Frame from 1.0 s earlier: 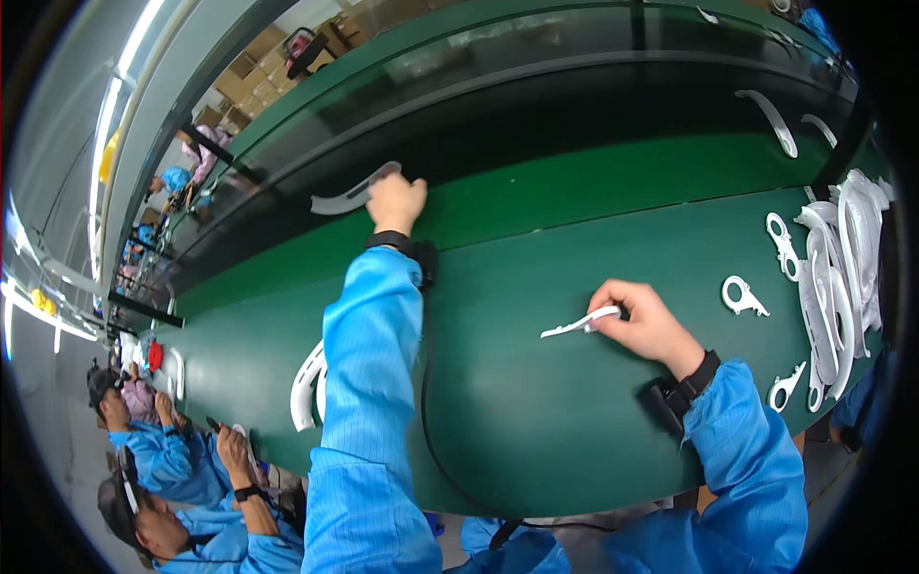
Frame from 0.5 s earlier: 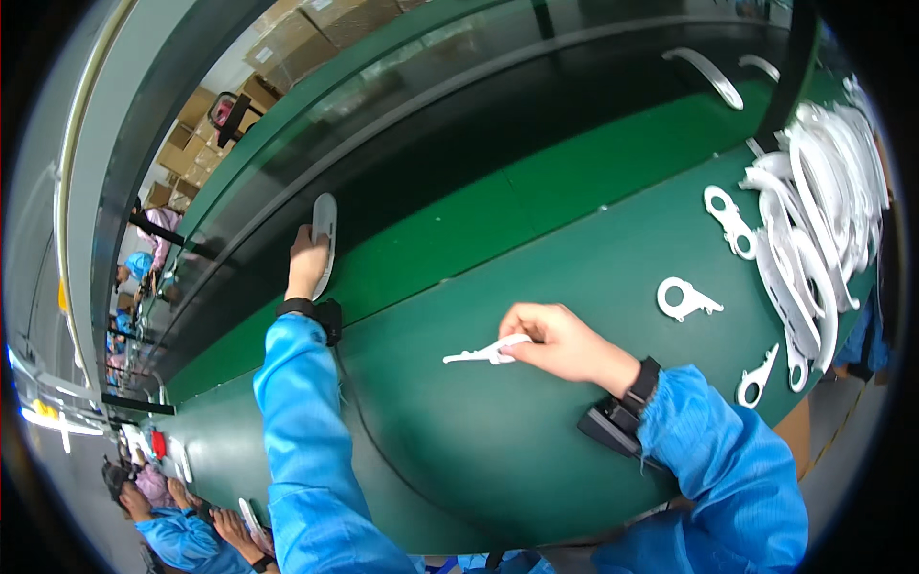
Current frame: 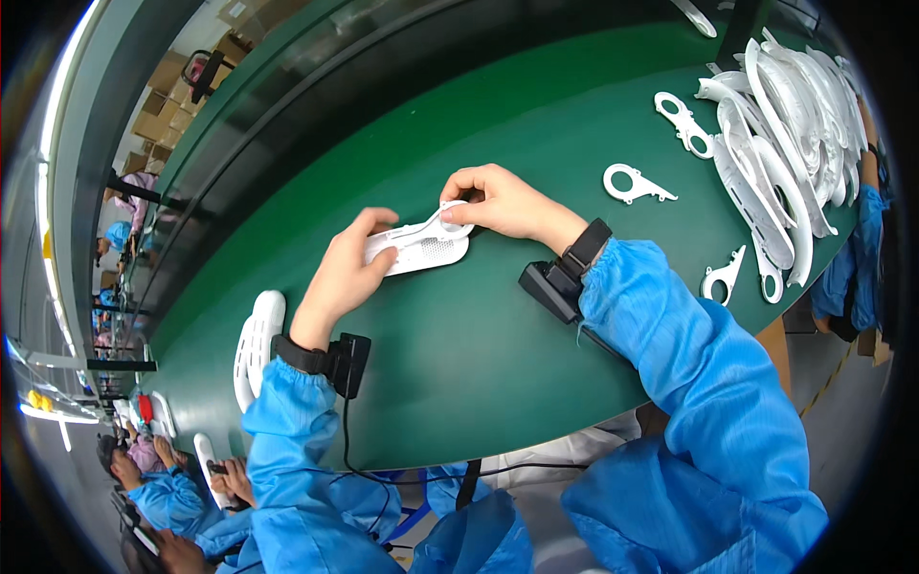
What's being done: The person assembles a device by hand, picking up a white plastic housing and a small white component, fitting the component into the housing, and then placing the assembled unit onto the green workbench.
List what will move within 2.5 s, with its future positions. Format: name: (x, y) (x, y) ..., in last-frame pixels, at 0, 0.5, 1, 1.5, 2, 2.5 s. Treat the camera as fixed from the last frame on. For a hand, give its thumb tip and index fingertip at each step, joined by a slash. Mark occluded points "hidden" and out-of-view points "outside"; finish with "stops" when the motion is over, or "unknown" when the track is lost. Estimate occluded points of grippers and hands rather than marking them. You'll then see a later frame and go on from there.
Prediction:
curved white plastic housing: (405, 253) (398, 261) (400, 266) stops
small white ring component: (428, 230) (425, 253) (430, 257) (426, 260) (426, 266) (431, 266)
left hand: (394, 246)/(394, 236) (420, 275)/(405, 272) (426, 277)/(410, 270) (424, 278)/(408, 283) stops
right hand: (443, 216)/(444, 214) (443, 255)/(445, 241) (455, 267)/(434, 236) (451, 272)/(432, 249) (446, 277)/(428, 257) (454, 276)/(427, 241)

